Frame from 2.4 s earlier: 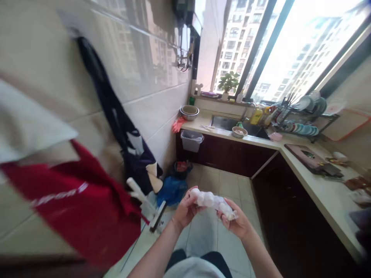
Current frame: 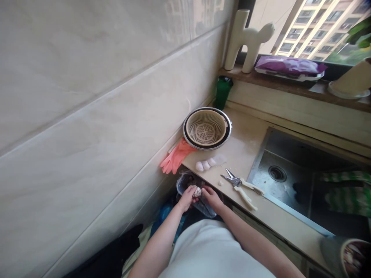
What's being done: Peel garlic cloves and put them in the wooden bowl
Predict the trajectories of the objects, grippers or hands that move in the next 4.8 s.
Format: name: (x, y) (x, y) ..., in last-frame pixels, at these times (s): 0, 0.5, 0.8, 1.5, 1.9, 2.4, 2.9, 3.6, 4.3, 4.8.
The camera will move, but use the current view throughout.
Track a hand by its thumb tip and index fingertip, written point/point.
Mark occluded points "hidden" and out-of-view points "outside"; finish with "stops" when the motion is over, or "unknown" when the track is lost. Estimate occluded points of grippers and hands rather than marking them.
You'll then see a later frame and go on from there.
garlic bulb: (198, 192) (198, 194) (197, 193) (193, 195) (194, 197) (189, 192) (220, 204) (225, 177) (202, 186) (202, 186)
wooden bowl of garlic cloves: (350, 259) (350, 259) (350, 259) (350, 259) (350, 259) outside (349, 262) (258, 210) (248, 193) (248, 193)
left hand: (197, 187)/(198, 189) (198, 184)/(199, 189) (197, 184)/(199, 185) (198, 184)/(198, 188) (201, 187)/(200, 191) (193, 184)/(194, 185) (228, 197)/(230, 198) (228, 169)/(230, 172) (204, 191)/(206, 181) (205, 192)/(205, 186)
right hand: (202, 190)/(202, 188) (200, 192)/(203, 193) (200, 190)/(200, 188) (198, 191)/(198, 185) (201, 190)/(198, 191) (336, 250)/(337, 247) outside (268, 220)/(272, 213) (202, 187)/(205, 187) (205, 190)/(205, 191)

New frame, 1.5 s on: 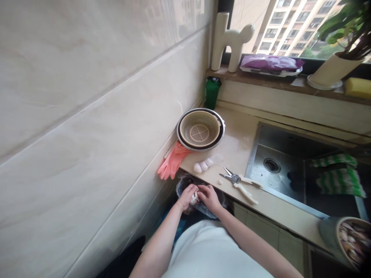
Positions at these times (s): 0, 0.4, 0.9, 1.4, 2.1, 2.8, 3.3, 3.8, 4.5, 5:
garlic bulb: (194, 198) (195, 200) (190, 195) (222, 203) (224, 175) (203, 188) (202, 188) (198, 188) (200, 189) (202, 192)
wooden bowl of garlic cloves: (351, 242) (351, 242) (368, 252) (345, 240) (260, 204) (249, 188) stops
left hand: (198, 186)/(198, 190) (201, 188)/(201, 193) (194, 186)/(194, 187) (229, 195)/(231, 196) (226, 167)/(228, 169) (205, 192)/(206, 181) (206, 193)/(205, 187) (204, 191)/(201, 185) (204, 196)/(202, 183) (205, 198)/(204, 189)
right hand: (199, 193)/(198, 187) (201, 192)/(199, 192) (333, 230)/(333, 227) (339, 256)/(350, 257) (269, 211)/(272, 204) (202, 189)/(206, 188) (206, 191)/(206, 192) (209, 185)/(206, 189) (207, 189)/(208, 188) (206, 185)/(205, 191)

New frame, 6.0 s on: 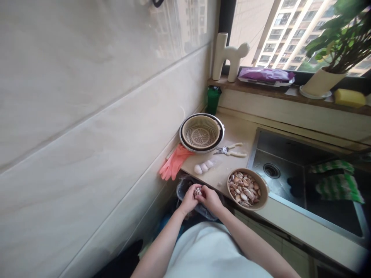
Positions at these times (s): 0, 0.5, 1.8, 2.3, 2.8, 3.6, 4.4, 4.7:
left hand: (200, 197)/(201, 187) (197, 193)/(195, 182) (199, 192)/(201, 186) (199, 190)/(197, 183) (204, 195)/(203, 191) (205, 192)/(203, 185) (203, 196)/(203, 189) (205, 196)/(203, 192)

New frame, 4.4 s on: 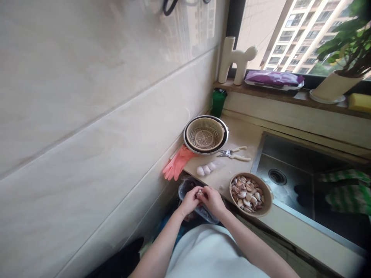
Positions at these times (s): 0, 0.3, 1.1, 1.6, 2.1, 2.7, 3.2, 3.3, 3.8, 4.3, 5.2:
left hand: (205, 199)/(205, 191) (207, 199)/(205, 195) (202, 192)/(202, 190) (201, 192)/(201, 196) (197, 189)/(198, 191) (202, 196)/(199, 198) (202, 192)/(203, 194) (210, 195)/(207, 196) (243, 183)/(240, 185) (195, 176)/(193, 168) (203, 175)/(204, 175)
right hand: (200, 195)/(202, 196) (202, 193)/(204, 198) (238, 190)/(239, 186) (203, 195)/(204, 197) (203, 193)/(205, 196) (198, 198)/(200, 199) (202, 198)/(203, 196) (207, 199)/(207, 198) unknown

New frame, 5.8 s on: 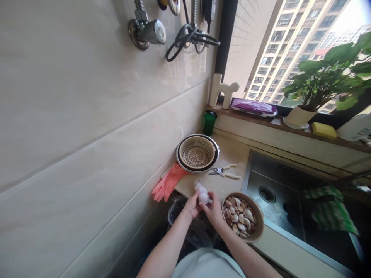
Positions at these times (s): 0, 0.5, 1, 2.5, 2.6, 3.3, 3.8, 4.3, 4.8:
left hand: (201, 190)/(205, 192) (197, 188)/(205, 193) (192, 193)/(193, 198) (197, 225)/(195, 222) (196, 229)/(193, 221) (193, 232)/(190, 219) (191, 232)/(190, 216) (192, 230)/(185, 219) (191, 232)/(189, 220)
right hand: (204, 202)/(206, 194) (213, 199)/(207, 192) (199, 196)/(198, 193) (193, 216)/(192, 219) (194, 216)/(193, 220) (191, 217)/(190, 223) (185, 224)/(187, 221) (190, 220)/(191, 224) (188, 217)/(189, 221)

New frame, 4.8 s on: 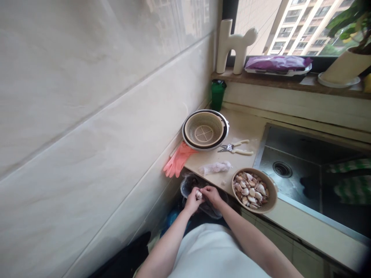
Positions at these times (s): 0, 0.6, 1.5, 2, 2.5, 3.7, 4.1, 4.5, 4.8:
garlic bulb: (199, 195) (199, 195) (200, 197) (239, 194) (234, 188) (234, 182) (237, 185) stops
left hand: (203, 201)/(201, 192) (204, 200)/(201, 191) (206, 201)/(204, 194) (246, 204)/(245, 195) (242, 195)/(237, 186) (244, 191)/(235, 180) (248, 194)/(240, 182) (234, 179)/(235, 180) (234, 178)/(235, 180)
right hand: (200, 190)/(201, 193) (201, 190)/(201, 194) (204, 194)/(203, 198) (244, 194)/(240, 195) (238, 191)/(238, 193) (246, 177)/(239, 180) (240, 181)/(238, 186) (246, 182)/(239, 182) (238, 191)/(237, 186)

